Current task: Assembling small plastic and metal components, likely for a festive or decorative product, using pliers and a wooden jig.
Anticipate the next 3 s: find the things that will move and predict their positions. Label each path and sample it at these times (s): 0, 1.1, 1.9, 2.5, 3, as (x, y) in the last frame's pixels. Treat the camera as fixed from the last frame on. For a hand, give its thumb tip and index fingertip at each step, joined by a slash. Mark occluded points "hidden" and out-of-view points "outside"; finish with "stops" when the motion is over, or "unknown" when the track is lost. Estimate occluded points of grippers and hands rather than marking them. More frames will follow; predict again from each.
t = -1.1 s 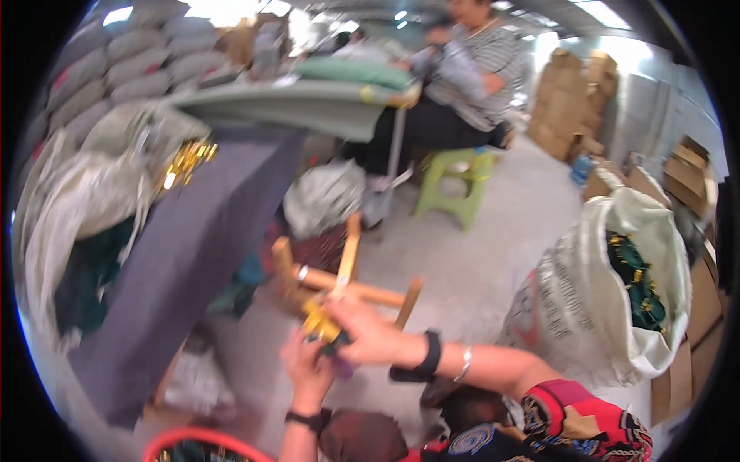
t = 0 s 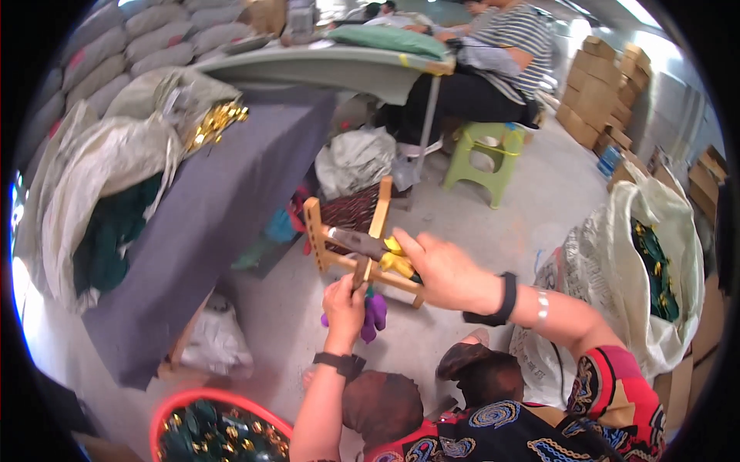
yellow and black hand tool: (391, 251) (442, 276) (447, 264) (414, 296) (428, 291)
small dark green plastic piece: (369, 291) (379, 261) hidden hidden hidden
left hand: (365, 288)/(361, 283) (377, 252)/(372, 238) (287, 356)/(275, 341) (207, 454)/(208, 456) (204, 452)/(206, 451)
right hand: (421, 276)/(402, 237) (429, 304)/(439, 275) (434, 299)/(433, 269) (408, 329)/(413, 305) (418, 324)/(421, 299)

